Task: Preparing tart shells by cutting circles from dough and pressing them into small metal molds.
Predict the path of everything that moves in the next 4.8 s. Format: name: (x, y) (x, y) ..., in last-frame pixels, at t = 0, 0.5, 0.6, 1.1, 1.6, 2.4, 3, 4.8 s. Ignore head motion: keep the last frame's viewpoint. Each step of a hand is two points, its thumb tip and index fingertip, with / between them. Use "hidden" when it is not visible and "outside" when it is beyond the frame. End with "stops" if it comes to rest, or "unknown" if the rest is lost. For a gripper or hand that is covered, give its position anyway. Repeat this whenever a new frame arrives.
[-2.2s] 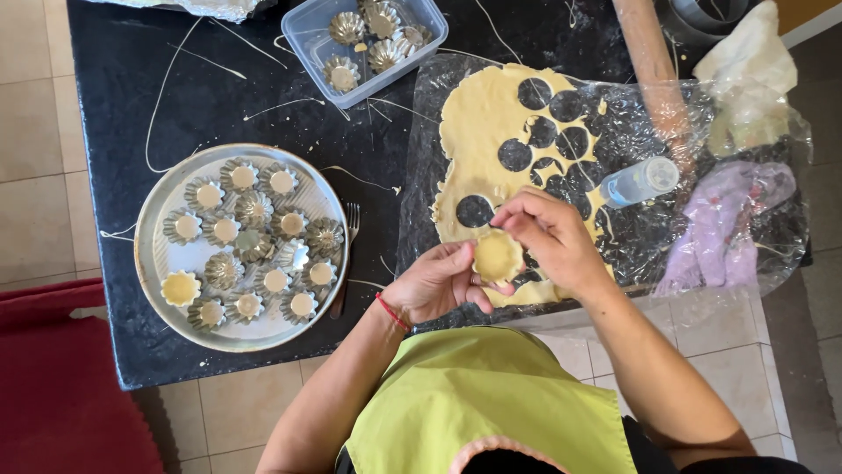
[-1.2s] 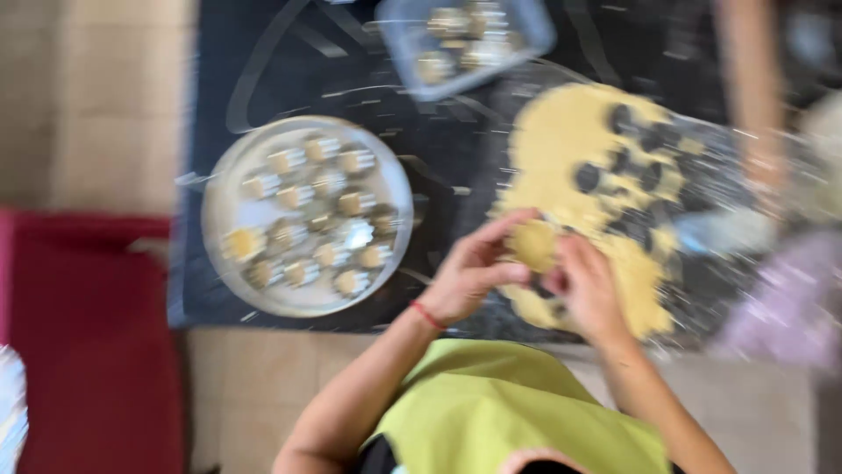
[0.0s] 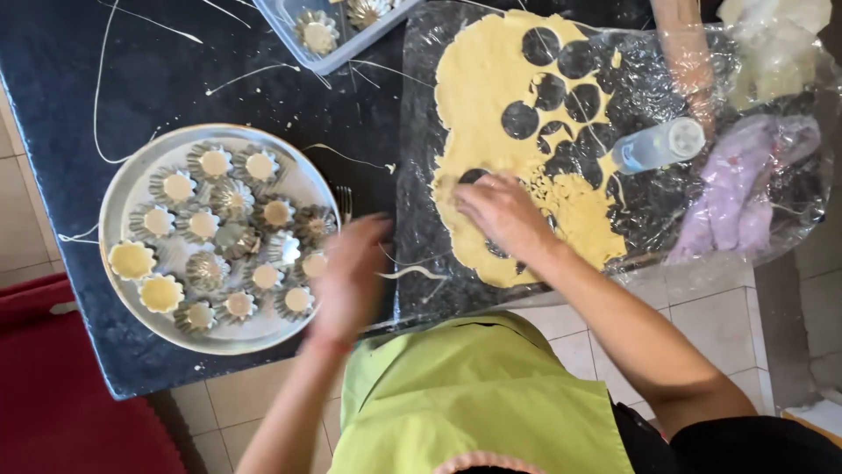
small fluted metal tart mold: (155, 221) (155, 221) (155, 221) (155, 221) (155, 221) (155, 221) (155, 221) (442, 174)
clear blue plastic bottle cutter: (658, 146) (650, 151) (646, 150) (648, 148) (530, 152) (595, 151) (704, 140) (704, 140)
yellow dough circle: hidden hidden hidden hidden hidden (503, 162) (508, 163) (440, 189)
left hand: (384, 246)/(377, 219) (515, 197)/(514, 158) (512, 191)/(519, 164) (561, 228)/(564, 182) (502, 224)/(504, 205) (493, 178)/(480, 163) (499, 149)/(495, 142) (431, 165)/(455, 145)
right hand: (460, 199)/(465, 209) (639, 151)/(672, 112) (638, 151)/(669, 112) (631, 154)/(662, 115) (525, 166)/(525, 125) (591, 157)/(612, 124) (529, 189)/(524, 174) (447, 192)/(427, 170)

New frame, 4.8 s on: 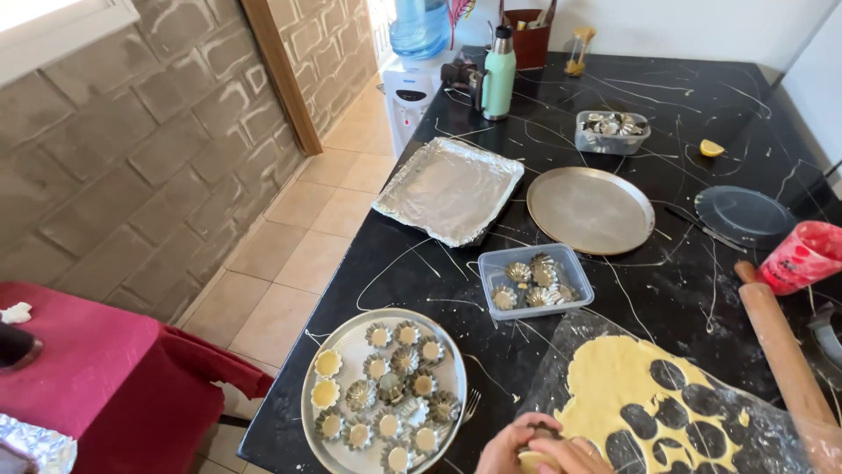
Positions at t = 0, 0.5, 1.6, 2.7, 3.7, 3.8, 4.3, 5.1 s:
small fluted metal tart mold: (539, 445) (545, 464) (553, 469) (565, 470) outside outside outside outside
yellow dough circle: (534, 461) (543, 466) (551, 469) (564, 471) outside outside outside outside
left hand: (533, 433)/(555, 427) (532, 413)/(558, 425) (539, 426)/(576, 447) (558, 452)/(554, 452) outside/(559, 469) outside/(561, 470) outside outside
right hand: (540, 470)/(528, 443) (543, 451)/(538, 436) (561, 465)/(548, 449) (568, 458)/(564, 450) outside outside/(566, 473) outside outside

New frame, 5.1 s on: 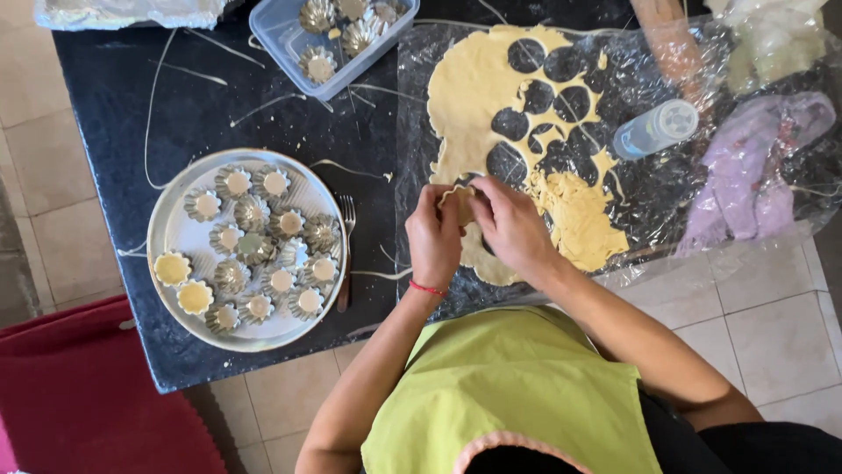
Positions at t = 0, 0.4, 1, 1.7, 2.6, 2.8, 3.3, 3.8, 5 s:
small fluted metal tart mold: (457, 205) (458, 207) (461, 207) (460, 213) (461, 214) (467, 211) (464, 215) (464, 218) (461, 223)
left hand: (449, 197)/(454, 194) (452, 200)/(455, 194) (454, 202)/(457, 202) (457, 214)/(458, 201) (462, 214)/(461, 201) (460, 221)/(465, 195) stops
right hand: (468, 203)/(467, 190) (465, 203)/(463, 190) (472, 205)/(472, 197) (468, 202)/(466, 200) (468, 205)/(464, 195) (471, 207)/(465, 197) (468, 206)/(465, 201) stops

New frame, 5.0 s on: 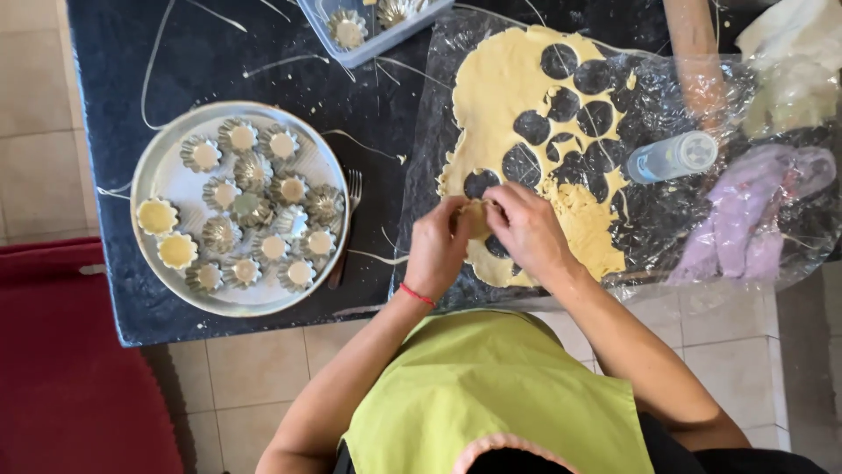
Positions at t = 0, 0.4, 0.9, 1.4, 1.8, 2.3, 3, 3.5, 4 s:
small fluted metal tart mold: (474, 219) (472, 221) (475, 228) (472, 228) (466, 226) (474, 244) (434, 243) (189, 183) (149, 200)
yellow dough circle: (474, 219) (472, 221) (475, 228) (472, 228) (466, 226) (474, 244) (434, 243) (189, 183) (149, 200)
left hand: (471, 216)/(473, 204) (461, 218)/(464, 211) (469, 225)/(474, 215) (466, 219)/(471, 216) (468, 222)/(476, 216) (470, 248)/(480, 246) (436, 247)/(439, 238) (168, 190)/(175, 170) (235, 179)/(222, 157)
right hand: (487, 208)/(480, 202) (482, 209)/(478, 203) (474, 217)/(471, 213) (481, 218)/(475, 215) (475, 217)/(475, 210) (489, 210)/(481, 224) (476, 204)/(486, 215) (446, 241)/(431, 235) (619, 118)/(662, 92)

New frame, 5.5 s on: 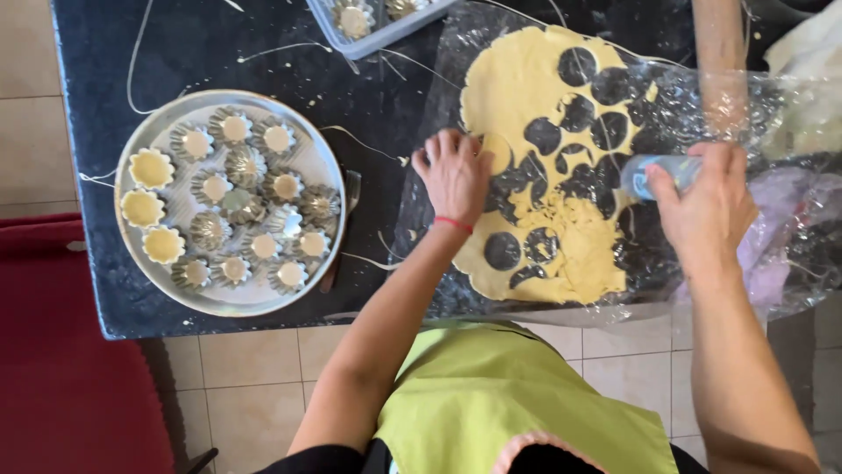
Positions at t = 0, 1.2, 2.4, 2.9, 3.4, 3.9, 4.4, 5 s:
small fluted metal tart mold: (193, 144) (189, 129) (465, 216) (473, 224) (476, 221) (479, 222) (475, 223) (469, 222)
clear blue plastic bottle cutter: (658, 176) (669, 155) stops
yellow dough circle: (495, 153) (526, 203) (466, 220) (475, 226) (478, 223) (478, 223) (473, 224) (467, 221)
left hand: (489, 159)/(474, 156) (179, 124)/(179, 112) (448, 188)/(481, 185) (459, 189)/(486, 188) (468, 213)/(475, 199) (470, 218)/(468, 208) (461, 220)/(460, 218) (476, 217)/(478, 214)
right hand: (651, 176)/(695, 156) (526, 208)/(524, 194) (474, 207)/(458, 184) (484, 204)/(470, 189) (487, 208)/(484, 201) (481, 215)/(479, 206) (481, 209)/(472, 203) (480, 208)/(475, 206)

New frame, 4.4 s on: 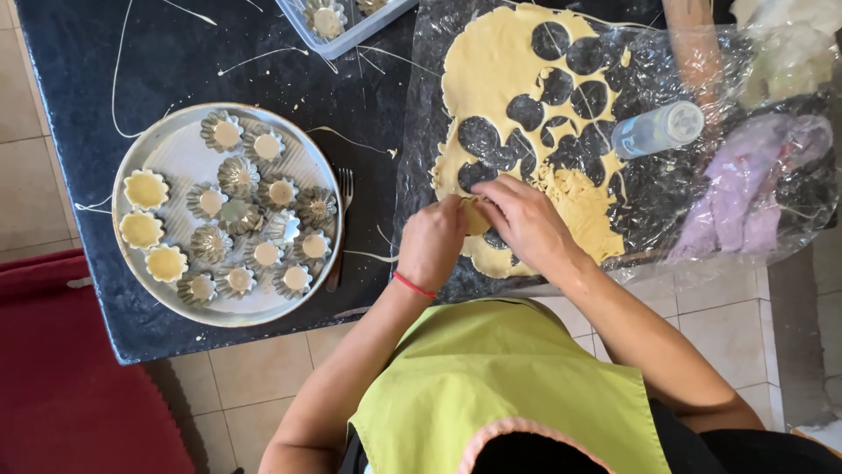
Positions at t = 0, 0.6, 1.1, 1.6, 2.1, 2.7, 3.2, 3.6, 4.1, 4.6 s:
small fluted metal tart mold: (474, 216) (467, 215) (471, 212) (466, 200) (472, 190) (464, 189) (465, 191) (471, 187) (466, 185) (466, 180)
yellow dough circle: (474, 216) (467, 215) (471, 212) (466, 200) (472, 190) (464, 189) (465, 191) (471, 187) (466, 185) (466, 180)
left hand: (461, 214)/(460, 212) (475, 209)/(477, 206) (461, 206)/(462, 203) (450, 200)/(457, 203) (455, 188)/(457, 190) (453, 175)/(444, 185) (459, 174)/(453, 190) (465, 177)/(463, 179) (457, 175)/(453, 182) (454, 175)/(453, 181)
right hand: (478, 201)/(469, 196) (477, 200)/(473, 198) (470, 206)/(469, 190) (475, 192)/(466, 203) (472, 183)/(470, 174) (466, 179)/(466, 173) (469, 183)/(467, 187) (479, 182)/(476, 180) (477, 177)/(476, 180) (475, 170)/(466, 156)

